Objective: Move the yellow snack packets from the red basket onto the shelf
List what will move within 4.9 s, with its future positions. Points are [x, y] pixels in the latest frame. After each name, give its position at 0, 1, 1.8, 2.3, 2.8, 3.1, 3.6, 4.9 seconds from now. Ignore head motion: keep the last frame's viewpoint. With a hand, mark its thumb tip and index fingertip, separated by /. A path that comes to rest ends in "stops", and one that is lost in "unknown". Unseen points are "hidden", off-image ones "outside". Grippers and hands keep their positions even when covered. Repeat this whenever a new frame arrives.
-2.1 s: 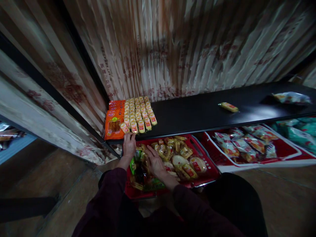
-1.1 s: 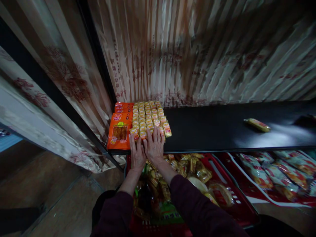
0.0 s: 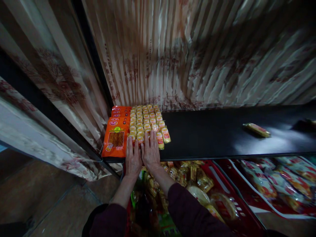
left hand: [139, 150]/[138, 140] [138, 147]/[138, 137] [140, 148]/[138, 139] [141, 150]/[138, 139] [142, 151]/[139, 139] [144, 152]/[140, 140] [148, 154]/[143, 140] [145, 150]/[140, 138]
right hand: [143, 144]/[146, 132] [142, 142]/[146, 130] [145, 143]/[148, 131] [146, 146]/[149, 133] [157, 147]/[161, 136] [157, 146]/[158, 135] [158, 146]/[156, 134] [160, 140]/[164, 131]

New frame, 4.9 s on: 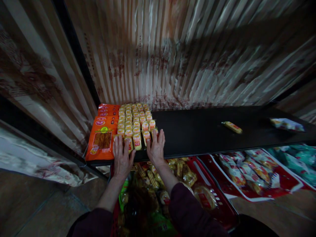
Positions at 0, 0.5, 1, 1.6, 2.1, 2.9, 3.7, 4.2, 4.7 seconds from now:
yellow snack packet with red label: hidden hidden hidden hidden hidden [153, 201] [153, 198] [150, 193] [149, 192]
left hand: [134, 151]/[129, 138] [134, 151]/[129, 138] [135, 152]/[130, 139] [151, 190]/[158, 179] [150, 227]/[154, 218] [151, 207]/[150, 201] [151, 204]/[149, 196] [150, 204]/[147, 193] [152, 206]/[146, 191]
right hand: [149, 140]/[153, 130] [153, 138]/[154, 129] [153, 139]/[154, 130] [156, 194]/[150, 182] [156, 215]/[151, 210] [157, 203]/[151, 195] [153, 203]/[150, 197] stops

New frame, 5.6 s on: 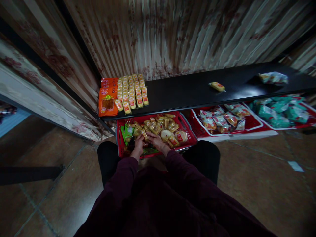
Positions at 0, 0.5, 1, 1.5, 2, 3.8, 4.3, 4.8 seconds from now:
yellow snack packet with red label: [145, 134] [144, 135] [144, 136] [143, 137] [143, 136] [150, 126] [149, 121] [149, 117]
left hand: [145, 137]/[144, 135] [143, 135]/[143, 134] [141, 135]/[142, 136] [140, 135]/[141, 135] [140, 135]/[142, 135] [148, 129]/[148, 128] [146, 127]/[147, 123] [147, 123]/[148, 118]

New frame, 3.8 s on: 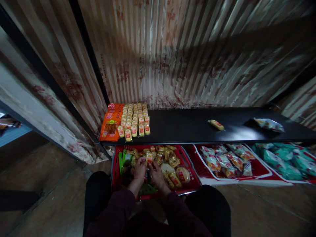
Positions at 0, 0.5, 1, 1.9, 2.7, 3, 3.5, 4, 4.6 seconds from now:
yellow snack packet with red label: [149, 159] [148, 153] [149, 149] [148, 131] stops
left hand: [146, 162]/[146, 160] [144, 159]/[146, 155] [146, 156]/[147, 150] [147, 138]/[147, 132] [148, 136]/[150, 131] [148, 136]/[149, 131] [149, 136]/[150, 131] [142, 141]/[144, 136] [143, 139]/[145, 134]
right hand: [149, 164]/[148, 162] [149, 158]/[149, 153] [150, 154]/[151, 148] [149, 133]/[149, 132] [150, 131]/[150, 131] stops

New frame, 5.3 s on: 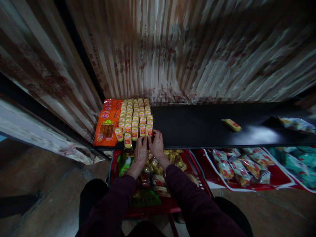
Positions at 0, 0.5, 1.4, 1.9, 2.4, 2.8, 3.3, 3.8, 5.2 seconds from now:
yellow snack packet with red label: hidden hidden hidden [146, 163] [146, 165] [147, 167] [148, 169] [144, 186] [144, 179]
left hand: [145, 144]/[147, 138] [144, 147]/[148, 140] [146, 178]/[147, 174] unknown
right hand: [151, 137]/[152, 131] [150, 139]/[153, 132] [154, 176]/[150, 169] [151, 175]/[148, 166] [147, 173]/[148, 167] [148, 173]/[147, 169] [150, 176]/[151, 170] [149, 186]/[151, 185] [146, 188]/[145, 178]

